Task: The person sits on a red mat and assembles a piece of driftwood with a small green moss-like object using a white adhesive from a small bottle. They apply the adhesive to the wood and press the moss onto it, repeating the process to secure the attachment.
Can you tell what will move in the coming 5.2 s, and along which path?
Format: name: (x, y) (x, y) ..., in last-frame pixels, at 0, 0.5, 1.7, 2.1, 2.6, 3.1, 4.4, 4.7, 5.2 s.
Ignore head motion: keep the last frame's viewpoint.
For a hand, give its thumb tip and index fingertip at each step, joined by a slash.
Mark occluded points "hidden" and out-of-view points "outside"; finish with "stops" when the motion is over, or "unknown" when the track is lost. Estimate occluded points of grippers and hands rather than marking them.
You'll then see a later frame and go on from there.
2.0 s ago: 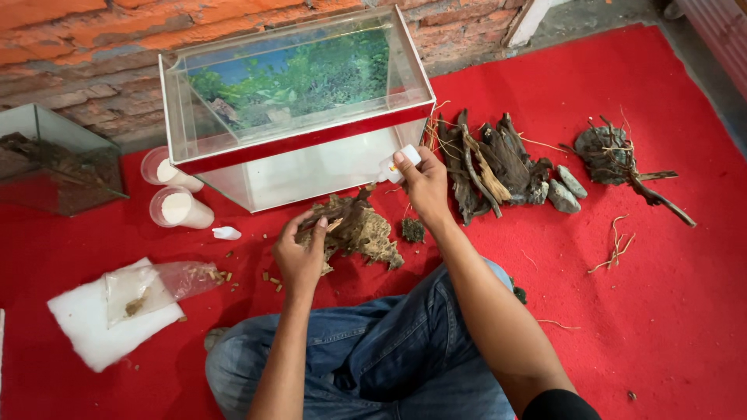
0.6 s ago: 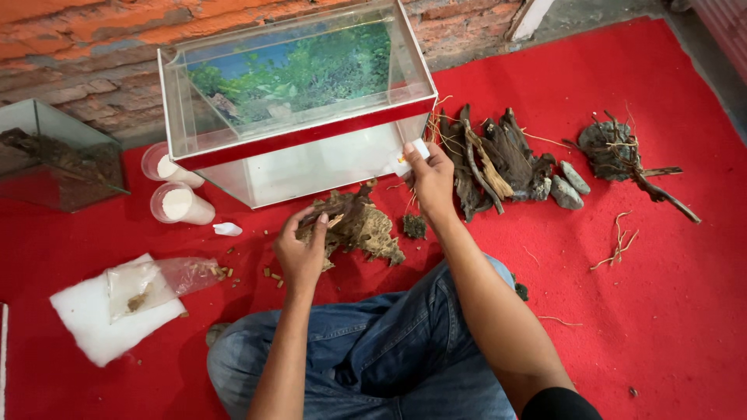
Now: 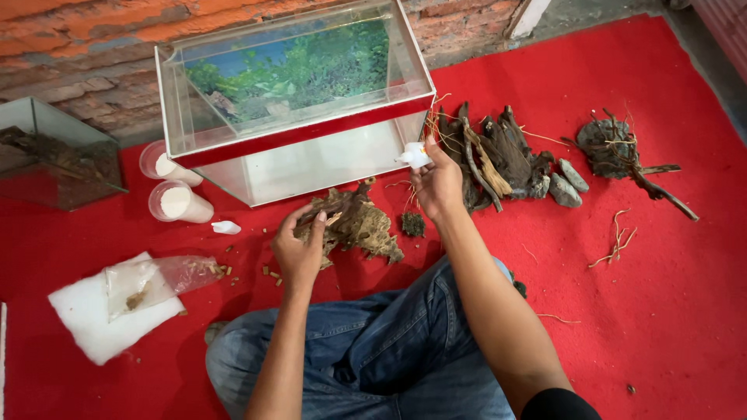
tree-shaped driftwood with tan base: (350, 222) (350, 222) (373, 198) stops
dark green moss clump: (412, 224) (412, 224) hidden (412, 231) (380, 262) (362, 258) (348, 234) (347, 232) (341, 218)
left hand: (323, 214)/(311, 207) (323, 215)/(311, 207) (418, 228)/(406, 214) (421, 233)/(414, 226) (390, 266)/(376, 258) (365, 264)/(362, 260) (341, 243)/(341, 239) (339, 239)/(338, 235) (338, 226)/(335, 220)
right hand: (427, 139)/(421, 148) (425, 139)/(419, 146) (418, 147)/(411, 148) (411, 146)/(407, 146) (405, 146)/(407, 144) (401, 149)/(406, 147) (402, 149)/(409, 145) (401, 151)/(409, 145) (409, 144)/(412, 144)

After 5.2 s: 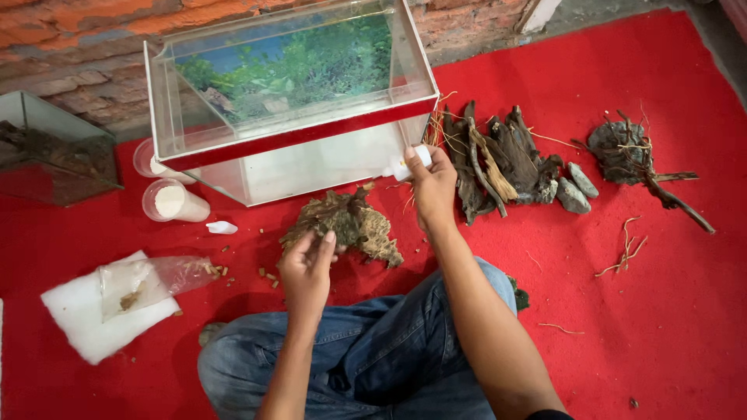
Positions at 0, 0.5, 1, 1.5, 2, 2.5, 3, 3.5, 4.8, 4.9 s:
small white glue bottle: (410, 163) (419, 158) stops
dark green moss clump: (336, 226) (366, 180) (369, 184) (369, 185) (368, 185) (369, 186) (368, 186) (369, 187) stops
left hand: (332, 236)/(330, 229) (360, 192)/(364, 170) (372, 205)/(374, 181) (375, 205)/(376, 182) (375, 203)/(375, 182) (375, 204)/(376, 183) (374, 206)/(373, 177) (376, 208)/(374, 178) (386, 192)/(379, 168) (386, 193)/(379, 167)
right hand: (410, 149)/(414, 149) (424, 143)/(424, 146) (425, 142)/(424, 146) (434, 145)/(423, 152) stops

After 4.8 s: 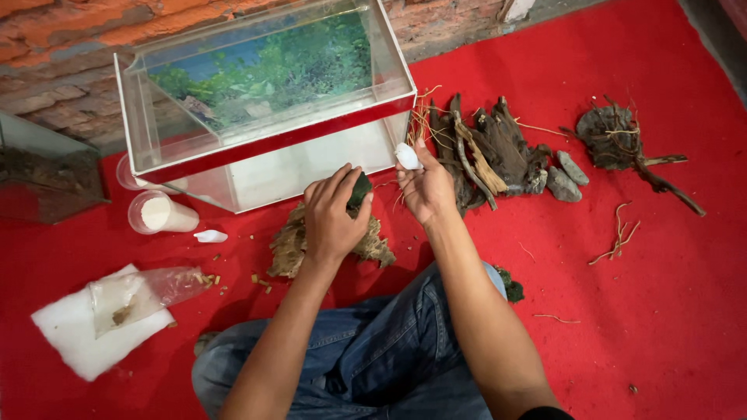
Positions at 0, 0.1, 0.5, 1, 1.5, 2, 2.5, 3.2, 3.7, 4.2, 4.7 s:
small white glue bottle: (406, 156) (407, 157) (406, 158) (405, 158) (405, 158) (406, 159) (407, 159) (432, 190) (421, 216) stops
left hand: (370, 193)/(361, 169) (370, 194)/(361, 169) (361, 206)/(353, 185) (363, 207)/(356, 181) (364, 210)/(358, 183) (367, 215)/(357, 182) (295, 236)/(239, 210) (293, 276)/(254, 249) (295, 276)/(263, 250) stops
right hand: (417, 141)/(408, 151) (417, 141)/(408, 151) (415, 141)/(406, 151) (417, 142)/(407, 151) (417, 143)/(408, 151) (417, 143)/(407, 152) (419, 143)/(410, 152) (429, 195)/(428, 185) (418, 225)/(423, 210) (418, 229)/(419, 204) (419, 229)/(420, 201)

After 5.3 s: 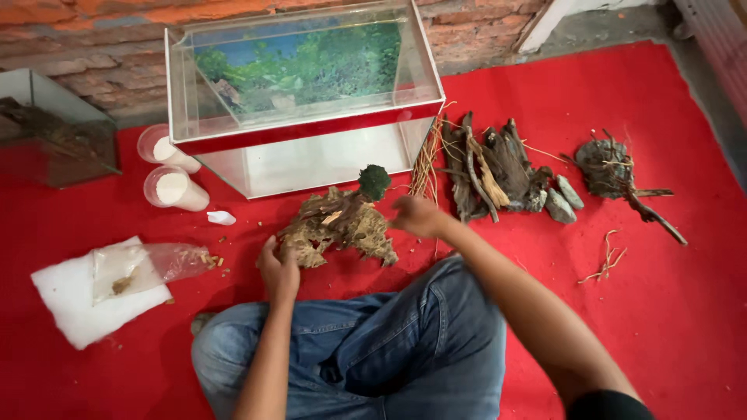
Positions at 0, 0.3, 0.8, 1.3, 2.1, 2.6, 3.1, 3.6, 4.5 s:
tree-shaped driftwood with tan base: (338, 226) (341, 222) (324, 229) (324, 233) (325, 226) (324, 228) (316, 239) (326, 240) (332, 251)
dark green moss clump: (373, 182) (376, 179) (346, 162) (362, 130) (322, 113) (328, 118) (344, 189) (353, 176) (301, 165)
left hand: (291, 244)/(273, 236) (289, 241)/(280, 236) (258, 257)/(247, 242) (247, 278)/(237, 269) (249, 284)/(243, 277) (253, 287)/(243, 279) (248, 289)/(238, 272) (285, 282)/(227, 249) (317, 273)/(276, 231)
right hand: (389, 225)/(391, 209) (376, 211)/(377, 217) (350, 216)/(357, 219) (353, 214)/(359, 222) (367, 202)/(373, 210) (366, 204)/(369, 210) (363, 223)/(363, 218) (369, 221)/(371, 223) (365, 234)/(373, 241)

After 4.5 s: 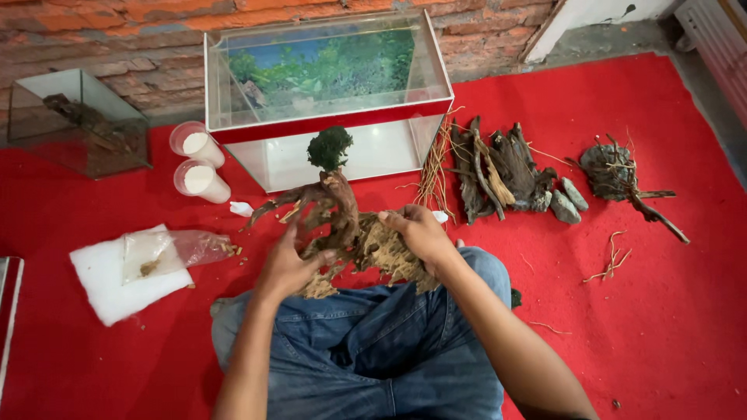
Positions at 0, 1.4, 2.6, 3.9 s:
tree-shaped driftwood with tan base: (350, 237) (339, 320) (344, 318) (366, 303)
dark green moss clump: (330, 148) (333, 192) (336, 188) (336, 200)
left hand: (338, 252)/(301, 215) (352, 261)/(363, 285) (346, 254)/(360, 281) (361, 258)/(383, 272)
right hand: (383, 218)/(390, 227) (339, 217)/(319, 175) (360, 196)/(354, 148) (431, 224)/(437, 214)

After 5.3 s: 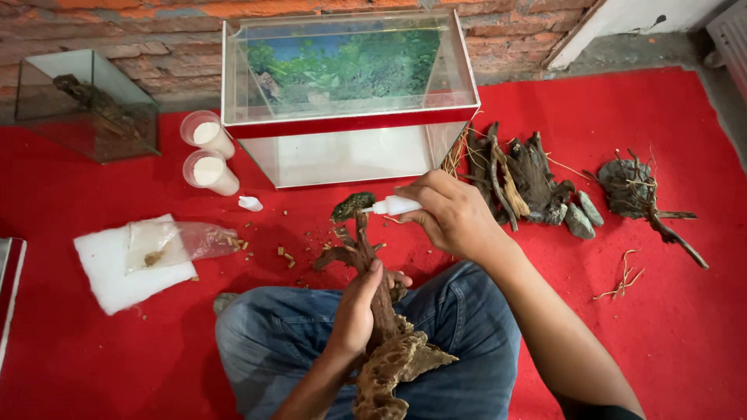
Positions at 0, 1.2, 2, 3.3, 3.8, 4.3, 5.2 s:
small white glue bottle: (398, 205) (398, 205) (393, 204) (387, 203) (386, 203) (385, 204) (433, 183)
right hand: (404, 214)/(396, 189) (401, 215)/(398, 190) (402, 205)/(395, 190) (401, 201)/(391, 189) (396, 207)/(391, 190) (399, 196)/(389, 188) (437, 193)/(433, 174)

